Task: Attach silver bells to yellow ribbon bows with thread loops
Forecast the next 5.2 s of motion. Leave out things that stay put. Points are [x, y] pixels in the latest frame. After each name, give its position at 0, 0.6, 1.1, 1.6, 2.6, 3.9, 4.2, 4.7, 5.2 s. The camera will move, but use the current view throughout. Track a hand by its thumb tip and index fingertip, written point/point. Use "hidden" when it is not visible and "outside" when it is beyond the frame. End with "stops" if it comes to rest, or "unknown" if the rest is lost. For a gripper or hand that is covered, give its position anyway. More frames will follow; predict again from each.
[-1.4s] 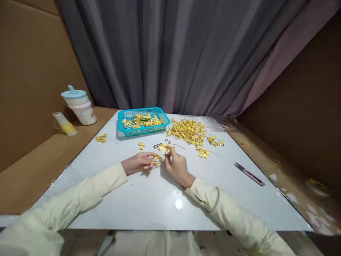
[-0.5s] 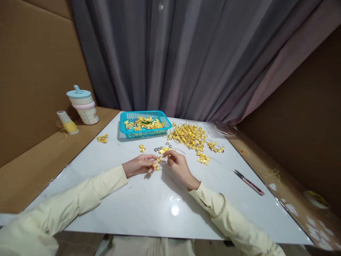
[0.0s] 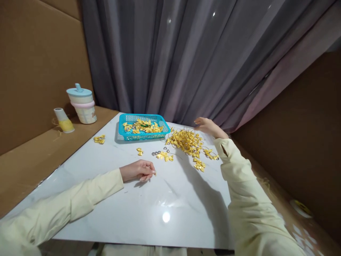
thin gold thread: hidden [175, 173] [180, 149] [198, 133] [191, 136] [187, 136] [190, 139] [192, 146] [192, 144]
left hand: [157, 172]/[152, 173] [156, 169]/[149, 173] [176, 162]/[174, 154] [204, 134]/[196, 145] [190, 137]/[186, 145] [188, 134]/[188, 140] [192, 138]/[189, 146] [198, 150]/[189, 153] [195, 142]/[190, 146]
right hand: [197, 128]/[193, 124] [175, 175]/[179, 175] [183, 154]/[185, 154] [200, 130]/[201, 129] [203, 130]/[203, 123] [194, 140]/[192, 149] [193, 140]/[195, 150] [192, 141]/[197, 150] [193, 145]/[185, 146]

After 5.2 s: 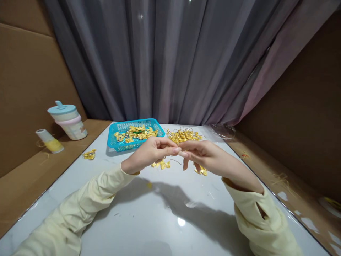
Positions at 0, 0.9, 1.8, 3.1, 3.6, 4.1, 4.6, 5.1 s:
thin gold thread: [180, 151] [179, 148] [175, 148] [179, 155] [175, 159] [178, 149] [178, 143] [180, 143]
left hand: [182, 149]/[179, 154] [178, 147]/[179, 151] [174, 149]/[181, 142] [184, 159]/[176, 170] [180, 151]/[176, 161] [181, 148]/[177, 157] [179, 139]/[177, 148] [181, 139]/[183, 146]
right hand: [179, 153]/[173, 154] [181, 149]/[172, 154] [173, 165]/[163, 150] [177, 152]/[179, 149] [185, 153]/[178, 146] [189, 146]/[179, 152] [187, 145]/[181, 154] [187, 147]/[181, 154]

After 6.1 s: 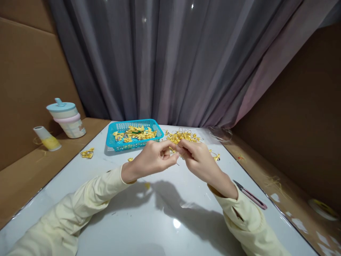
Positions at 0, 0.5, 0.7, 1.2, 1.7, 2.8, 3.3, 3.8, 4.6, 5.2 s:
thin gold thread: [177, 148] [178, 155] [179, 154] [178, 151] [177, 148] [175, 146] [176, 142] [176, 139] stops
left hand: [176, 154]/[176, 154] [181, 161]/[180, 163] [181, 158]/[179, 163] [179, 150]/[177, 155] [177, 147]/[177, 152] [174, 143]/[174, 146] [174, 141]/[173, 145] [175, 139]/[172, 145] [175, 135]/[172, 144] [173, 138]/[172, 139]
right hand: [182, 150]/[187, 156] [177, 154]/[183, 162] [180, 147]/[185, 160] [177, 154]/[176, 158] [177, 152]/[172, 150] [175, 150]/[168, 145] [176, 144]/[169, 141] [180, 144]/[171, 145] stops

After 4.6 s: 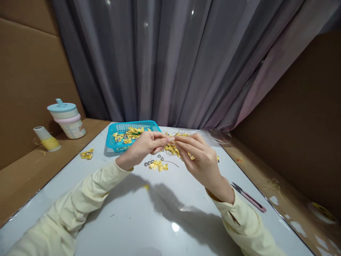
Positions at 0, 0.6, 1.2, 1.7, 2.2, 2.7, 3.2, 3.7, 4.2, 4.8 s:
thin gold thread: [174, 140] [174, 140] [174, 141] [173, 142] [173, 144] [173, 149] stops
left hand: [174, 138]/[171, 147] [173, 140]/[172, 141] [172, 148]/[174, 140] [171, 148]/[174, 142] [171, 149]/[173, 150] [171, 152]/[171, 155] [172, 151]/[172, 157] [173, 149]/[167, 154] [173, 150]/[169, 156] [172, 151]/[165, 157]
right hand: [178, 147]/[169, 145] [179, 147]/[170, 147] [178, 146]/[170, 149] [177, 146]/[169, 148] [176, 147]/[170, 149] [177, 151]/[173, 156] [177, 153]/[173, 151] [181, 151]/[177, 152] [177, 150]/[173, 152] [180, 152]/[173, 155]

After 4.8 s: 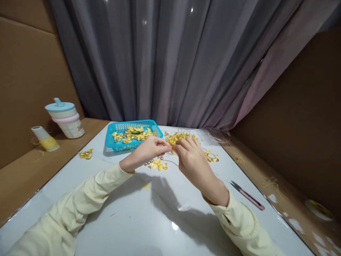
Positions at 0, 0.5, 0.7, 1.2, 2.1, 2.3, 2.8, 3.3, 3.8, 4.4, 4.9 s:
thin gold thread: [173, 148] [174, 147] [175, 147] [174, 147] [173, 147] [173, 147] [173, 147] [173, 148] [173, 154] [171, 161] [172, 163]
left hand: [171, 149]/[164, 155] [173, 149]/[172, 154] [173, 149]/[173, 152] [173, 147]/[174, 151] [174, 150]/[174, 149] [172, 150]/[174, 148] [170, 151]/[171, 152] [170, 149]/[170, 156] [172, 154]/[169, 163] [169, 159]/[167, 166] [169, 160]/[168, 168]
right hand: [179, 150]/[172, 154] [182, 149]/[174, 152] [184, 149]/[176, 152] [182, 149]/[177, 151] [175, 148]/[173, 150] [176, 148]/[172, 150] [178, 147]/[174, 150] [179, 150]/[173, 149] [174, 154]/[174, 159] [173, 163]/[174, 172] [175, 170]/[168, 168]

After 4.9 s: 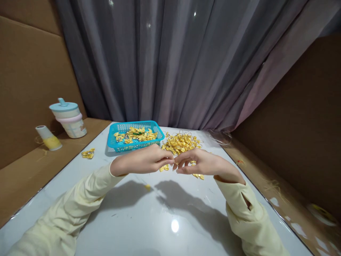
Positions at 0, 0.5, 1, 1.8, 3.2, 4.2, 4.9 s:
thin gold thread: [175, 164] [174, 163] [173, 164] [174, 163] hidden [185, 193] [192, 193]
left hand: [173, 162]/[172, 169] [172, 159]/[169, 167] [172, 158]/[165, 166] [172, 157]/[167, 164] [169, 177]/[173, 182] [151, 211]/[162, 200] [162, 170]/[171, 170]
right hand: [179, 171]/[172, 169] [180, 168]/[176, 173] [181, 168]/[178, 175] [182, 168]/[174, 167] [156, 161]/[152, 164] [179, 168]/[180, 173] [182, 180]/[179, 187]

